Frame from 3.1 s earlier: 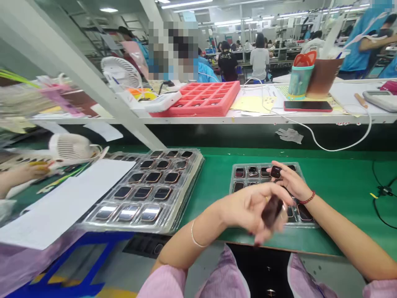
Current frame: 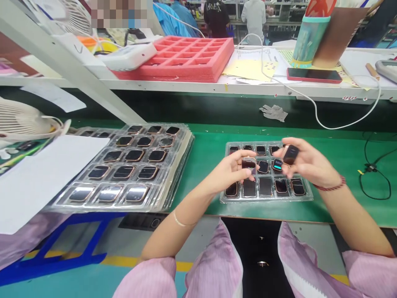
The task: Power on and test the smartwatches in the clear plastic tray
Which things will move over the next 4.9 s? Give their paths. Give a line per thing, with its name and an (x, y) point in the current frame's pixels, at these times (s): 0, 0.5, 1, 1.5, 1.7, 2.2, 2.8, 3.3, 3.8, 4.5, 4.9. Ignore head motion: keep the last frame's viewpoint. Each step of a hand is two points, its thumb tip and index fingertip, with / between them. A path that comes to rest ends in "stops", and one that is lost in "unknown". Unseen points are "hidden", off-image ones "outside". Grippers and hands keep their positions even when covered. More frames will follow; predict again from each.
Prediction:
rose-gold square smartwatch: (249, 166) (256, 165) (260, 161) (263, 157) (263, 158) (258, 157) (260, 154) (263, 157) (263, 157) (259, 156) (256, 158)
rose-gold square smartwatch: (290, 154) (276, 158) (274, 158) (275, 158) (278, 160) (275, 160) (275, 153) (274, 161) (271, 161) (273, 158) (272, 162)
right hand: (295, 169)/(284, 144) (274, 161)/(269, 150) (273, 162)/(268, 150) (273, 163)/(269, 152) (275, 158)/(270, 153) (274, 166)/(268, 154) (277, 158)/(272, 144) (273, 165)/(269, 154) (273, 167)/(268, 155) (273, 163)/(267, 151) (273, 168)/(266, 157)

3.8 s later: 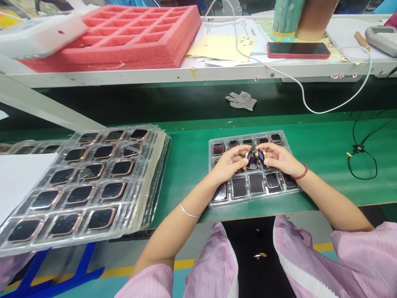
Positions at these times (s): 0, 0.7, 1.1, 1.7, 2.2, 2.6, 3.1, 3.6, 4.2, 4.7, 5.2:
rose-gold square smartwatch: (249, 156) (245, 153) (243, 156) (242, 189) (239, 188) stops
rose-gold square smartwatch: (261, 156) (262, 152) (262, 156) (257, 185) stops
rose-gold square smartwatch: (272, 180) (272, 180) (272, 180) (274, 181) (276, 182) (259, 153) (256, 152) (255, 153) (255, 155) stops
rose-gold square smartwatch: (289, 180) (289, 180) (289, 180) (291, 179) (293, 179) (275, 146) (271, 150) (269, 152) (272, 154) stops
left hand: (252, 160)/(253, 149) (249, 160)/(249, 145) (248, 161)/(249, 147) (241, 183)/(243, 182) (276, 188)/(275, 182) (265, 161)/(266, 154) (259, 154)/(260, 143) (259, 154)/(260, 146) (258, 155)/(260, 150) (259, 158)/(259, 151) (259, 158)/(259, 153)
right hand: (262, 163)/(257, 150) (263, 158)/(256, 145) (263, 163)/(255, 152) (257, 183)/(257, 182) (291, 180)/(293, 180) (269, 152)/(271, 147) (272, 152)/(264, 142) (271, 154)/(262, 145) (269, 154)/(264, 149) (267, 157)/(264, 151) (267, 157)/(264, 152)

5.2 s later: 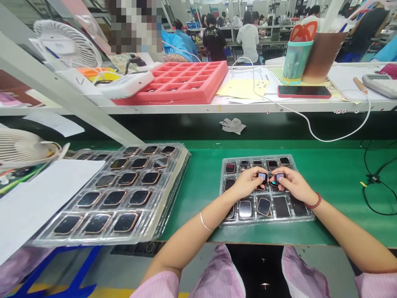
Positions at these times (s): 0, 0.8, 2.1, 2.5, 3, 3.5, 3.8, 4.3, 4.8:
left hand: (268, 180)/(268, 174) (268, 177)/(268, 175) (264, 171)/(266, 173) (264, 173)/(266, 170) (264, 181)/(268, 170) stops

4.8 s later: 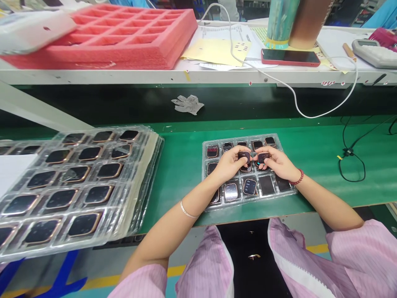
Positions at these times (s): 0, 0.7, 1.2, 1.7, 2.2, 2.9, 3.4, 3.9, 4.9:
left hand: (249, 160)/(250, 153) (248, 162)/(250, 153) (249, 164)/(250, 150) (249, 162)/(250, 150) (250, 162)/(251, 152) (242, 167)/(251, 148) (247, 165)/(252, 148) (248, 163)/(252, 149) (251, 159)/(252, 146)

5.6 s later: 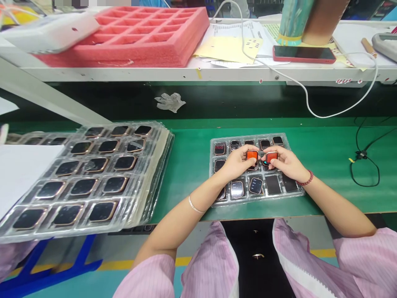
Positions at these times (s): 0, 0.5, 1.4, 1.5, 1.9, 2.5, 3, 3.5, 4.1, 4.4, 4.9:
right hand: (268, 161)/(264, 153) (267, 161)/(266, 158) (272, 153)/(266, 150) (272, 153)/(266, 149) (270, 160)/(266, 148) stops

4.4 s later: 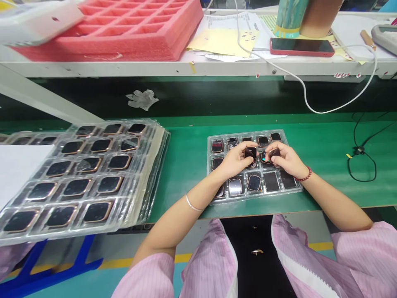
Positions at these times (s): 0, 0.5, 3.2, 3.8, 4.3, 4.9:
rose-gold square smartwatch: (251, 153) (249, 152) hidden (248, 145) (252, 151) (252, 153)
rose-gold square smartwatch: (274, 154) (271, 151) (279, 136) (274, 141) (272, 152) (272, 154)
right hand: (270, 159)/(266, 152) (269, 157)/(263, 146) (284, 131)/(268, 138) (277, 139)/(265, 142) (267, 160)/(264, 148) (266, 161)/(263, 150)

